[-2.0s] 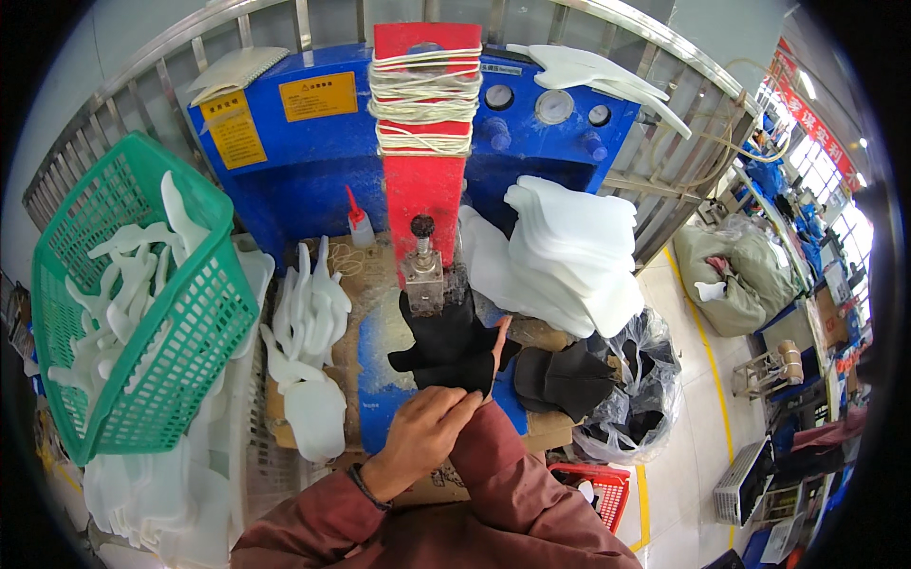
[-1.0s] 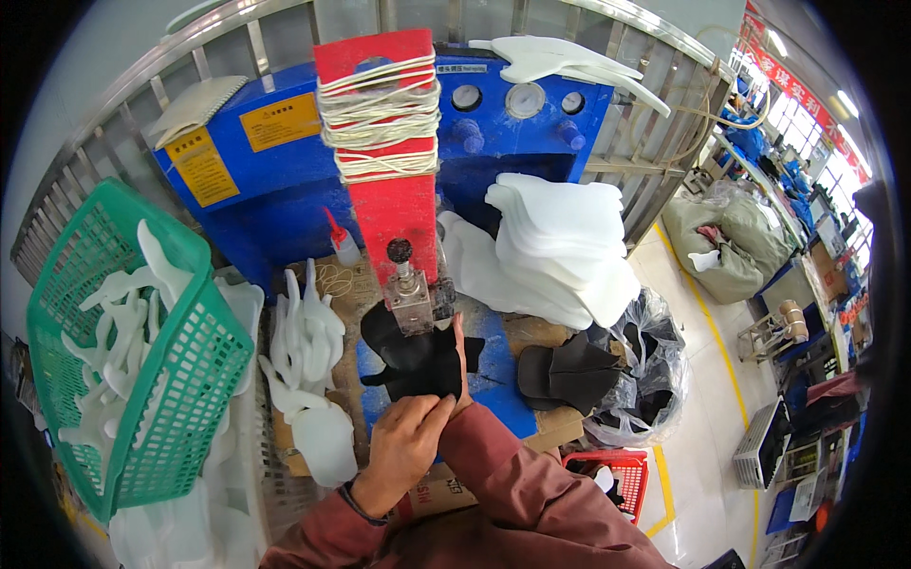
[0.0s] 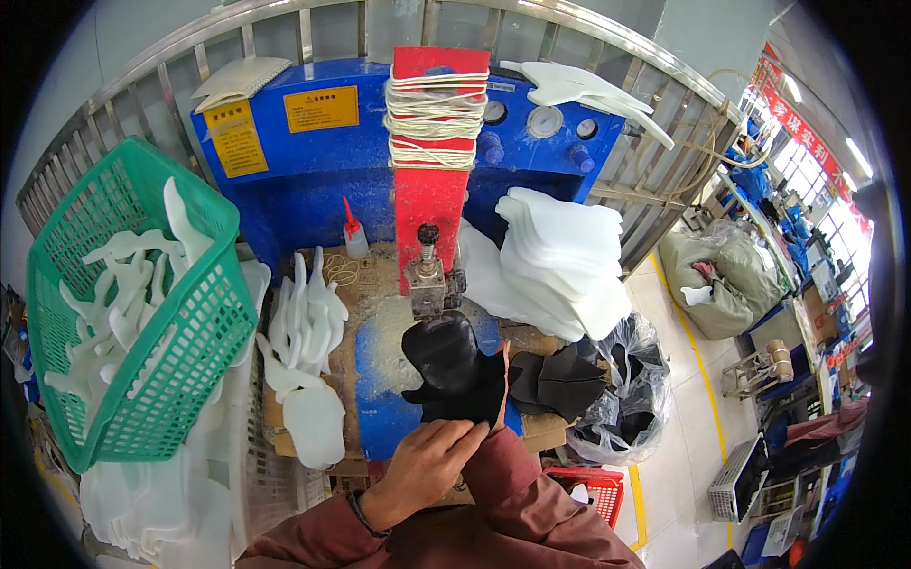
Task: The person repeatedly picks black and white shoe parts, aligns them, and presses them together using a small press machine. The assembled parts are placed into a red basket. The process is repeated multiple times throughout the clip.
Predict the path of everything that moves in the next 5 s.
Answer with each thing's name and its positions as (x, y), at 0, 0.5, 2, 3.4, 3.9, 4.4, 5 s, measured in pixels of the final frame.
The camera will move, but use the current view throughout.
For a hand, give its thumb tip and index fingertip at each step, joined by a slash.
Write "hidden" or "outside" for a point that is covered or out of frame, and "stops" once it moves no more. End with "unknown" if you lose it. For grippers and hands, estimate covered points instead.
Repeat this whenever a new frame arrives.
black fabric shoe part: (457, 373) (473, 361) (435, 360) (481, 368) (505, 415) (479, 438) (472, 441)
left hand: (463, 449)/(481, 427) (459, 443)/(470, 420) (377, 450)/(381, 434) (320, 423)/(320, 408) (302, 407)/(301, 389) (313, 408)/(303, 388) (302, 430)/(302, 419)
right hand: (502, 343)/(443, 331) (518, 328)/(459, 316) (481, 313)/(424, 308) (533, 335)/(483, 318) (553, 380)/(499, 366) (526, 402)/(471, 390) (518, 412)/(458, 400)

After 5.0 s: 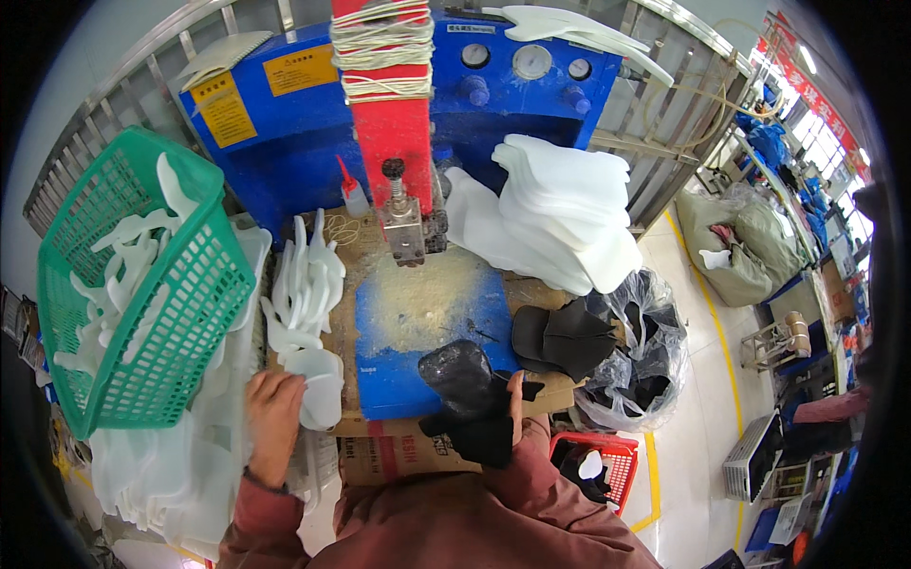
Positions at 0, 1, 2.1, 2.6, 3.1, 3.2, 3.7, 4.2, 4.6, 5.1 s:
black fabric shoe part: (471, 400) (442, 339) (435, 340) (473, 386) (464, 389) (459, 388) (456, 374) (477, 380) (495, 385) (499, 376)
white foam shoe pad: (316, 384) (427, 399) (447, 412) (443, 382) (440, 385) (439, 384) (427, 373) (417, 359) (518, 363) (506, 357)
left hand: (301, 390)/(299, 379) (385, 422)/(385, 412) (399, 383)/(402, 371) (407, 352)/(407, 339) (402, 353)/(400, 341) (396, 349)/(395, 340) (391, 321)/(387, 322) (394, 309)/(393, 292) (459, 368)/(469, 342) (505, 402)/(506, 376)
right hand: (520, 368)/(457, 356) (482, 310)/(422, 311) (493, 336)/(423, 340) (494, 351)/(429, 351) (481, 356)/(430, 352) (469, 355)/(430, 352) (458, 349)/(414, 350) (476, 351)/(427, 346) (524, 351)/(484, 341) (526, 359)/(481, 345)

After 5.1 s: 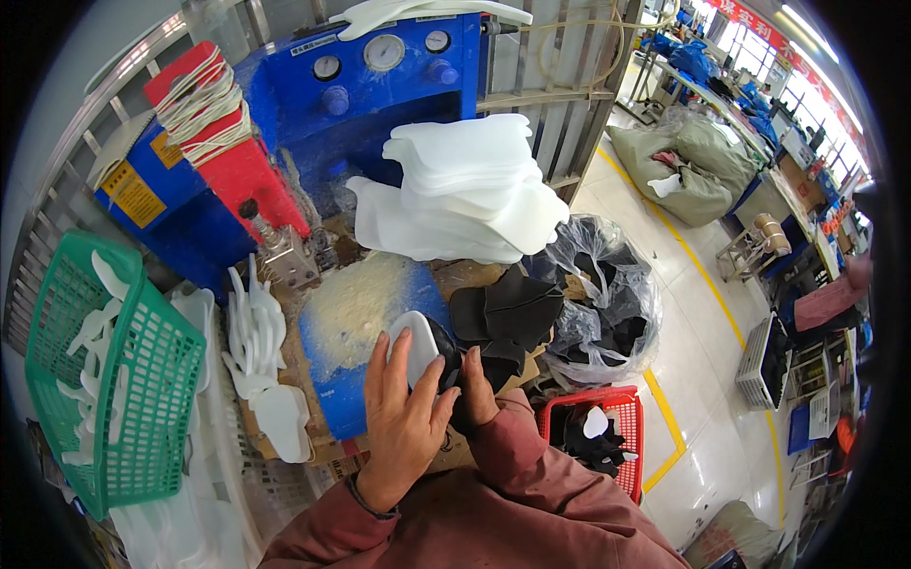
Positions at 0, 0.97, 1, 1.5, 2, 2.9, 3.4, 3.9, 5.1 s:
black fabric shoe part: (448, 367) (461, 378) (460, 377) (457, 401) (453, 404) (485, 397) (487, 397) (482, 406) (503, 399)
white foam shoe pad: (417, 351) (418, 356) (418, 355) (403, 355) (408, 361) (437, 360) (444, 363) (437, 367) (458, 343)
left hand: (449, 393)/(440, 368) (480, 437)/(483, 416) (479, 438)/(482, 417) (435, 380)/(422, 342) (431, 374)/(428, 343) (401, 371)/(397, 370) (404, 366)/(403, 371) (399, 372)/(401, 375) (480, 355)/(448, 305)
right hand: (468, 343)/(422, 341) (484, 340)/(419, 348) (485, 341)/(421, 347) (469, 346)/(409, 347) (456, 351)/(412, 349) (506, 334)/(439, 333) (511, 337)/(442, 331) (498, 343)/(429, 347) (484, 398)/(463, 365)

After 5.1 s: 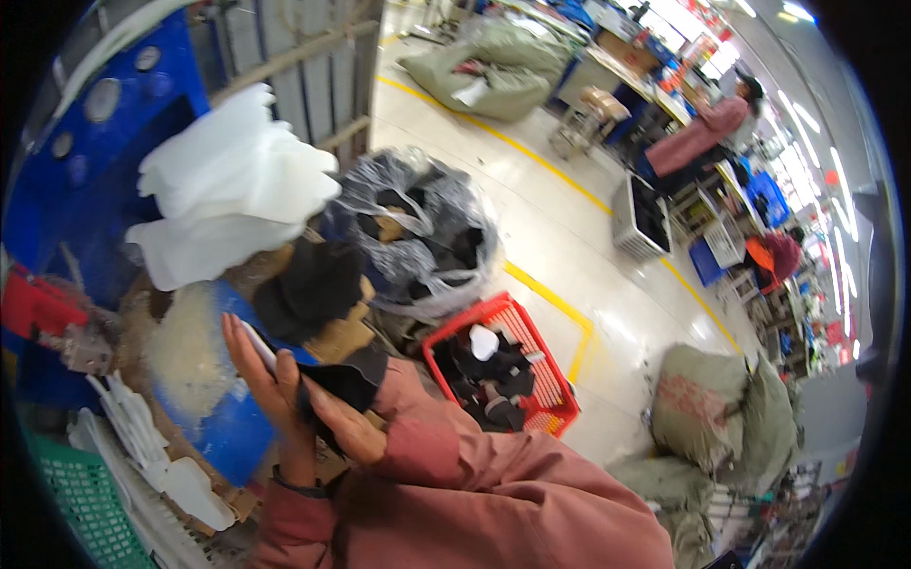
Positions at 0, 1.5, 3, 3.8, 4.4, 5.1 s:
black fabric shoe part: (316, 283) (300, 270) (236, 398) (210, 386) (174, 367) (155, 367)
left hand: (281, 353)/(236, 317) (313, 404)/(284, 373) (244, 447)/(234, 426) (258, 446)/(230, 416) (232, 410)/(218, 386) (203, 400)/(192, 379)
right hand: (313, 393)/(288, 365) (359, 249)/(351, 243) (277, 383)/(244, 391) (255, 327)/(207, 356) (211, 297)/(164, 323) (176, 294)/(138, 327)

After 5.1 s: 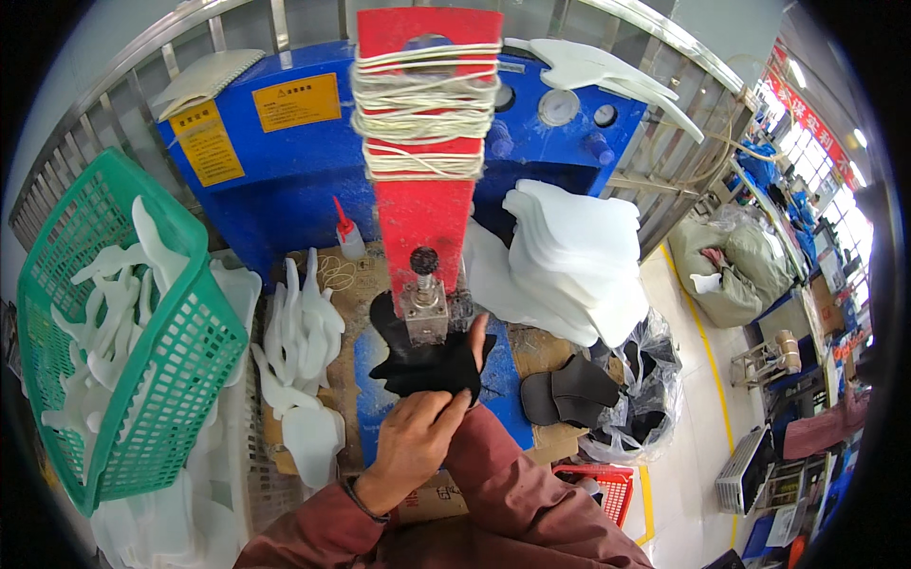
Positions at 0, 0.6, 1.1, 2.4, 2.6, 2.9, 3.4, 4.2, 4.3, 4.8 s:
black fabric shoe part: (428, 354) (434, 395) (469, 385) (428, 381) (430, 359) (462, 354) (485, 387) (496, 387) (489, 384) (477, 376)
left hand: (452, 415)/(464, 396) (455, 472)/(470, 452) (477, 473)/(496, 447) (446, 455)/(462, 436) (444, 428)/(455, 410) (470, 435)/(477, 414) (385, 471)/(384, 452) (362, 467)/(362, 452) (356, 463)/(356, 449) (315, 428)/(310, 406)
right hand: (484, 313)/(419, 298) (477, 360)/(414, 358) (518, 355)/(452, 348) (474, 340)/(412, 335) (478, 313)/(413, 312) (515, 323)/(458, 308) (544, 351)/(485, 335) (550, 354)/(493, 330) (544, 350)/(484, 332) (535, 329)/(478, 309)

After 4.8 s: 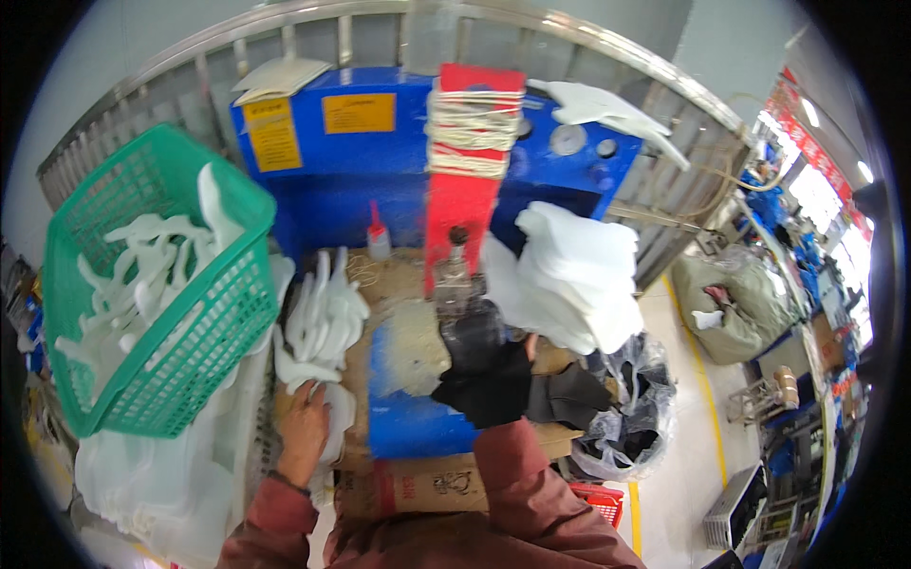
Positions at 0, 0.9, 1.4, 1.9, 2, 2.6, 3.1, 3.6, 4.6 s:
black fabric shoe part: (483, 366) (467, 432) (461, 437) (458, 378) (450, 378) (456, 395) (482, 423) (471, 423) (481, 423)
white foam shoe pad: (332, 417) (332, 419) (346, 419) (406, 451) (408, 449) (463, 438) (490, 414) (480, 413) (517, 404)
left hand: (325, 408)/(324, 386) (313, 399)/(309, 386) (303, 408)/(302, 396) (332, 443)/(332, 431) (337, 444)/(337, 432) (380, 422)/(383, 410) (429, 387)/(430, 376) (429, 386)/(426, 376) (453, 426)/(468, 403)
right hand: (537, 329)/(489, 305) (518, 401)/(458, 391) (506, 408)/(446, 408) (495, 347)/(443, 335) (488, 344)/(437, 331) (499, 374)/(441, 368) (510, 394)/(449, 386) (496, 397)/(449, 392) (504, 396)/(455, 385)

